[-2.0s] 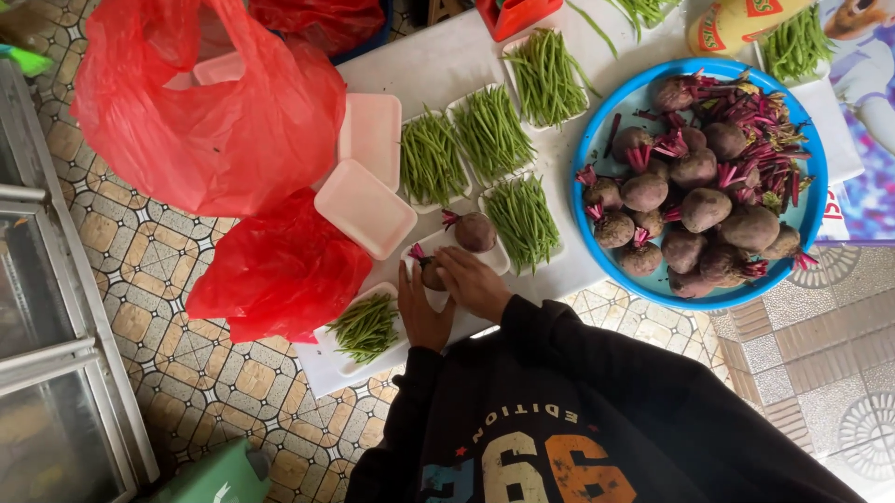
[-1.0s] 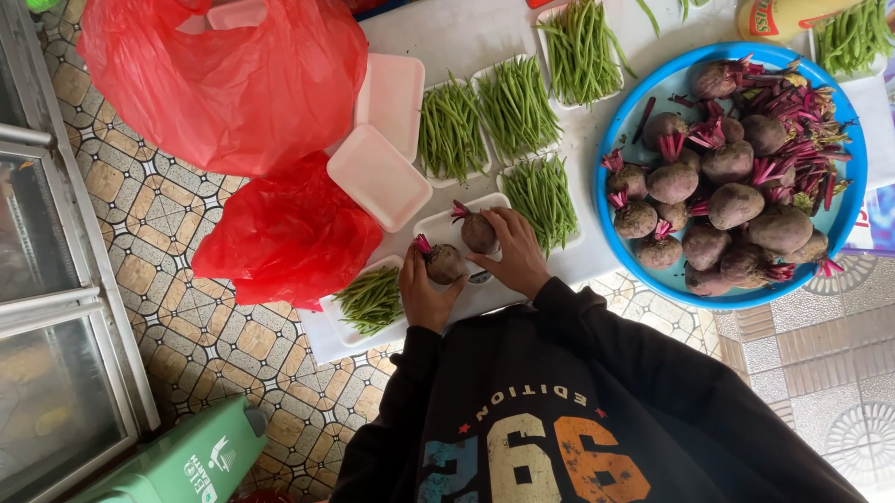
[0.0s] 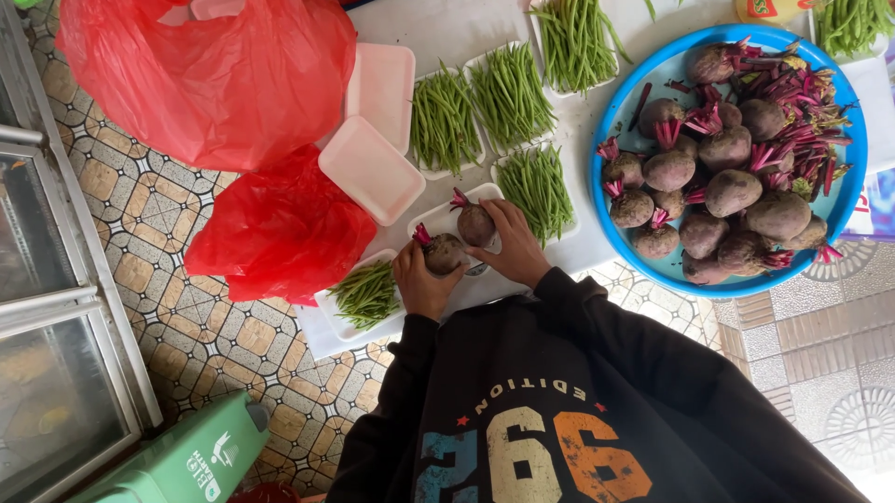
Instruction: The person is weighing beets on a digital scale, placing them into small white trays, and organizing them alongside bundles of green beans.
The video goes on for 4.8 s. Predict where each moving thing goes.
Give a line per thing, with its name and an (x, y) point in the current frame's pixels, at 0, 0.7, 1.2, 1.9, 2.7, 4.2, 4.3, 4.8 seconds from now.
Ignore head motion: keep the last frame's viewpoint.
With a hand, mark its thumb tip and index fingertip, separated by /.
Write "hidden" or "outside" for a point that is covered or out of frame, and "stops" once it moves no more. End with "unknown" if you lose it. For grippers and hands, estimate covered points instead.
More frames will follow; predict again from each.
dirt-speckled beet: (443, 253) (442, 257) (442, 257) (442, 257) (442, 257) (435, 263) (431, 264) (428, 266)
left hand: (465, 268)/(419, 239) (462, 268)/(395, 234) (459, 271)/(392, 238) (463, 273)/(391, 242) (453, 268)/(393, 238) (388, 265)/(379, 249) stops
right hand: (467, 250)/(482, 198) (482, 235)/(494, 193) (499, 224)/(506, 192) (500, 221)/(505, 187) (500, 218)/(507, 184) (436, 280)/(438, 245) (434, 283)/(435, 245) (422, 286)/(432, 244)

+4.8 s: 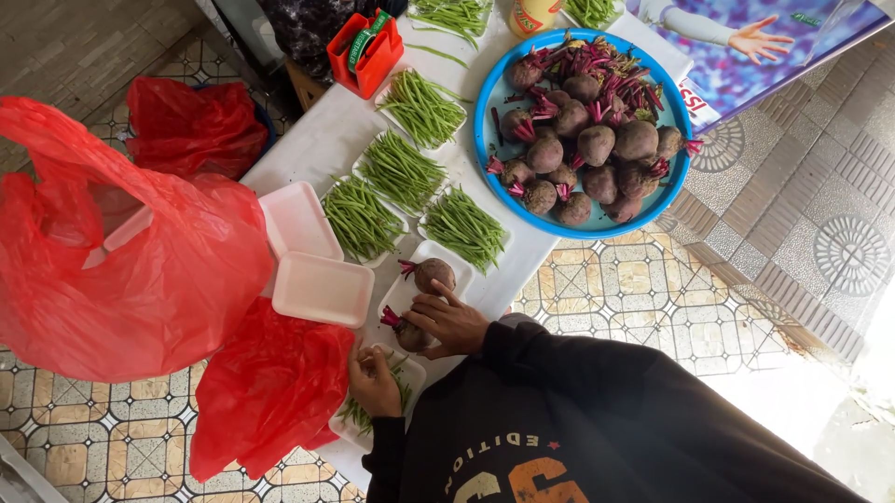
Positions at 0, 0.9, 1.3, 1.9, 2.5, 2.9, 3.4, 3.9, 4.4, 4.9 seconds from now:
dirt-speckled beet: (413, 333) (678, 166) (678, 105) (653, 109) stops
dark red beet: (636, 179) (636, 179) (636, 179) (636, 179) (636, 179) (658, 175) (710, 102) (429, 276) (410, 319) (424, 317)
large oval beet: (635, 138) (635, 138) (635, 138) (633, 135) (637, 75) (625, 79) stops
left hand: (374, 350)/(362, 339) (415, 374)/(410, 356) (438, 398)/(428, 375) unknown
right hand: (418, 353)/(404, 312) (682, 163)/(683, 159) (656, 112)/(690, 98) (627, 149)/(631, 105) (633, 65)/(647, 54) (643, 197)/(674, 173) (742, 100)/(697, 100) (460, 288)/(421, 257) (423, 306)/(394, 324) (445, 310)/(401, 304)

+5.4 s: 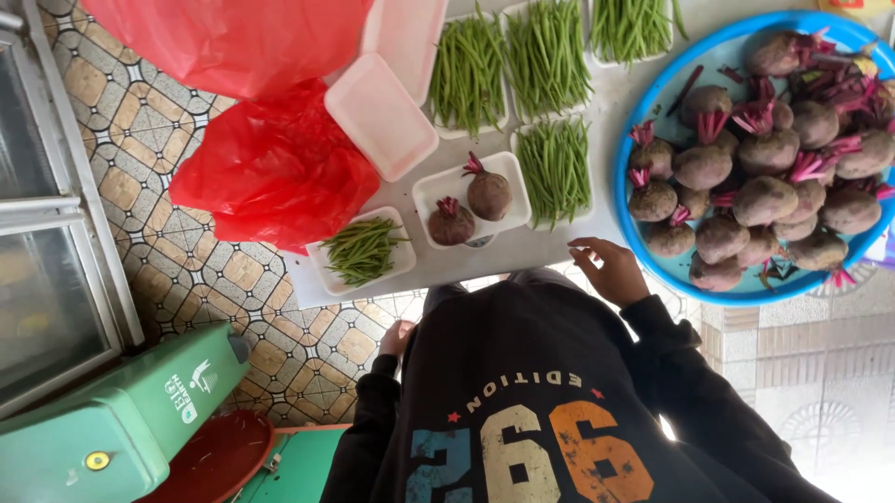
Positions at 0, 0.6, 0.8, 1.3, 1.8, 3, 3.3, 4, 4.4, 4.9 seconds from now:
round beet with short stems: (488, 196) (488, 196) (488, 196) (488, 196) (488, 196) (461, 209) (366, 197) (324, 192) (303, 180) (303, 180)
dark red beet: (450, 225) (450, 225) (450, 225) (450, 225) (450, 225) (414, 196) (320, 146) (290, 143) (283, 136) (283, 136)
white foam tray: (471, 200) (471, 200) (471, 200) (471, 200) (470, 222) (437, 192) (340, 171) (317, 180) (298, 175) (298, 175)
white foam tray: (380, 116) (380, 116) (380, 116) (380, 116) (380, 116) (380, 116) (380, 116) (391, 134) (408, 127) (465, 212)
left hand: (418, 323)/(414, 322) (427, 330)/(425, 327) (416, 346)/(412, 342) (388, 351)/(386, 347) (467, 272)/(411, 238) (417, 230)/(384, 183) (318, 183)/(295, 137) (298, 164)/(263, 127) (364, 231)/(363, 213) (408, 217)/(403, 200)
right hand: (572, 255)/(571, 245) (581, 301)/(581, 299) (590, 305)/(592, 307) (556, 327)/(559, 322) (502, 235)/(522, 202) (419, 208)/(475, 163) (334, 176)/(384, 158) (424, 160)/(447, 133) (444, 137)/(457, 133) (499, 167)/(495, 159)

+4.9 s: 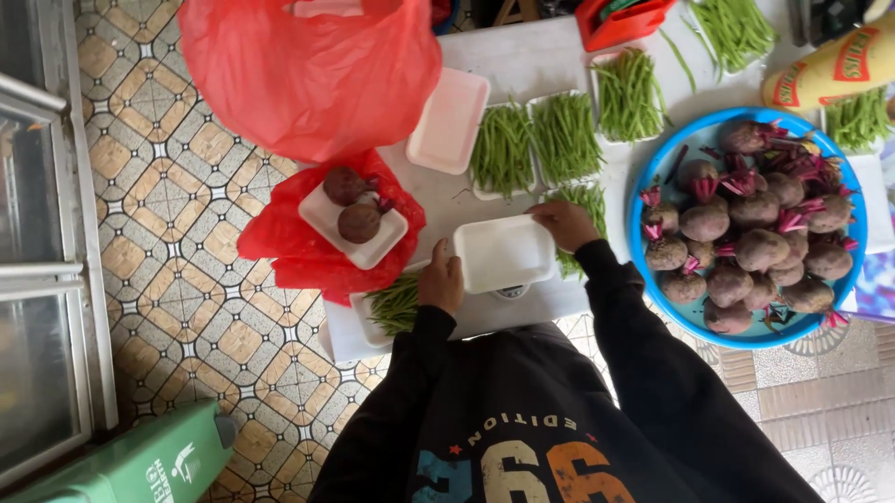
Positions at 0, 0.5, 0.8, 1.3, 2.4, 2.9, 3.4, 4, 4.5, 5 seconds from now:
beet with splayed stems: (755, 208) (755, 208) (755, 208) (755, 208) (477, 249) (474, 253) stops
beet with upright stems: (703, 221) (703, 221) (703, 221) (703, 221) (703, 221) (703, 221) (701, 217) (541, 239) (513, 246) (513, 246)
left hand: (456, 257)/(448, 243) (464, 267)/(443, 253) (465, 266)/(449, 252) (464, 286)/(447, 272) (460, 266)/(453, 257) (492, 259)/(458, 239) (488, 266)/(454, 250) (487, 263)/(453, 255) (494, 262)/(452, 243) (497, 264)/(446, 241)
right hand: (534, 214)/(529, 208) (677, 216)/(717, 201) (730, 235)/(803, 231) (747, 216)/(795, 185) (463, 255)/(482, 229) (506, 248)/(508, 229) (672, 225)/(730, 206) (533, 249)/(562, 227) (504, 262)/(524, 230) (504, 265)/(524, 228)

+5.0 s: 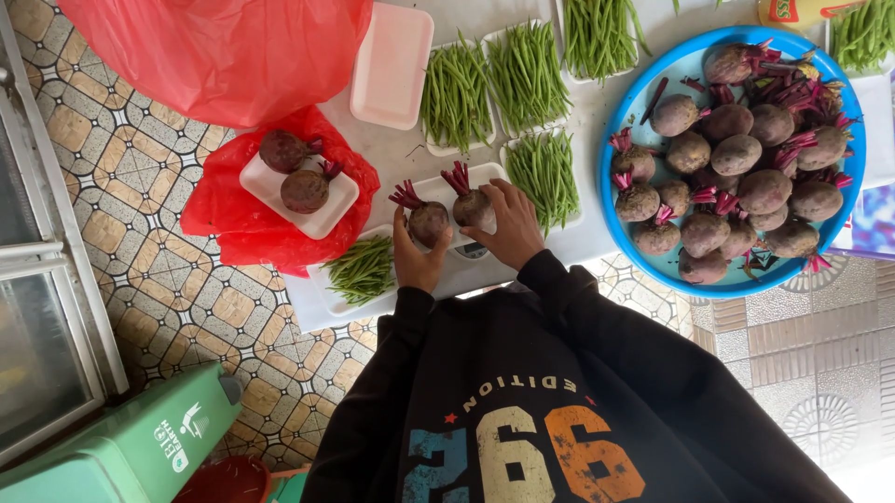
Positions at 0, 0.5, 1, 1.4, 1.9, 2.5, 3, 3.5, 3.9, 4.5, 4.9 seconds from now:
left hand: (453, 230)/(401, 207) (438, 232)/(382, 210) (425, 235)/(361, 214) (426, 238)/(360, 217) (442, 250)/(377, 228) (408, 266)/(432, 265) (423, 250)/(405, 234) (443, 236)/(398, 211) (437, 229)/(401, 210) stops
right hand: (461, 230)/(482, 188) (498, 197)/(513, 173) (514, 191)/(526, 168) (517, 193)/(527, 170) (532, 191)/(540, 169) (536, 213)/(537, 198) (495, 248)/(502, 226) (457, 229)/(474, 187) (471, 217)/(487, 178) (504, 205)/(532, 169) (616, 224)/(657, 178)

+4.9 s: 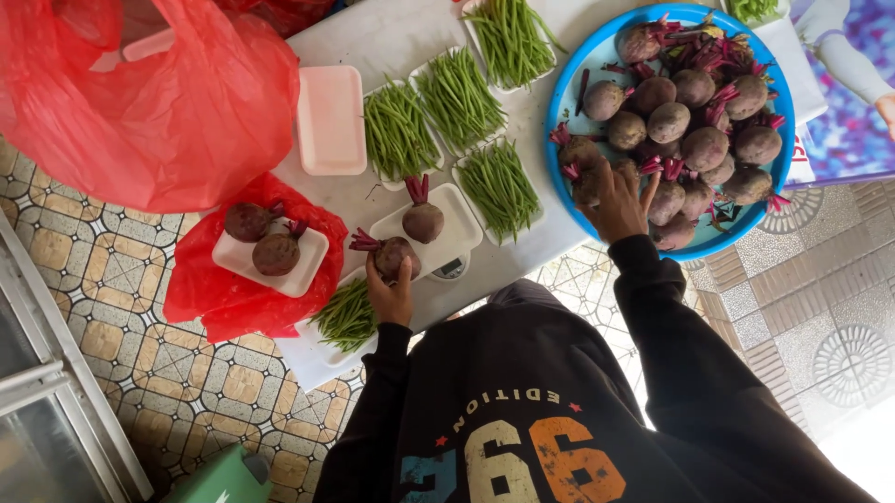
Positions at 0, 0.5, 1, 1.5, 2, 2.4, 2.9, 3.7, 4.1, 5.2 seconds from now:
beet with splayed stems: (394, 258) (396, 255) (395, 254) (397, 250) (399, 247) (400, 247) (399, 245) (395, 236) (393, 236) (396, 256)
small rough beet: (590, 187) (562, 195) (466, 204) (443, 199) (447, 199) (471, 221) (464, 233) (464, 234) (459, 230) (453, 229)
left hand: (407, 257)/(370, 249) (413, 258)/(375, 247) (415, 254)/(374, 243) (428, 240)/(381, 238) (432, 235)/(380, 239) (431, 232)/(384, 238) (429, 231)/(381, 237) (449, 217)/(415, 214) (439, 218)/(406, 212) (375, 242)/(361, 236)
right hand: (579, 209)/(603, 158) (551, 207)/(577, 180) (473, 205)/(475, 188) (447, 203)/(450, 177) (451, 205)/(455, 182) (462, 241)/(481, 200) (459, 257)/(471, 210) (458, 256)/(469, 209) (456, 253)/(467, 208) (449, 258)/(461, 204)

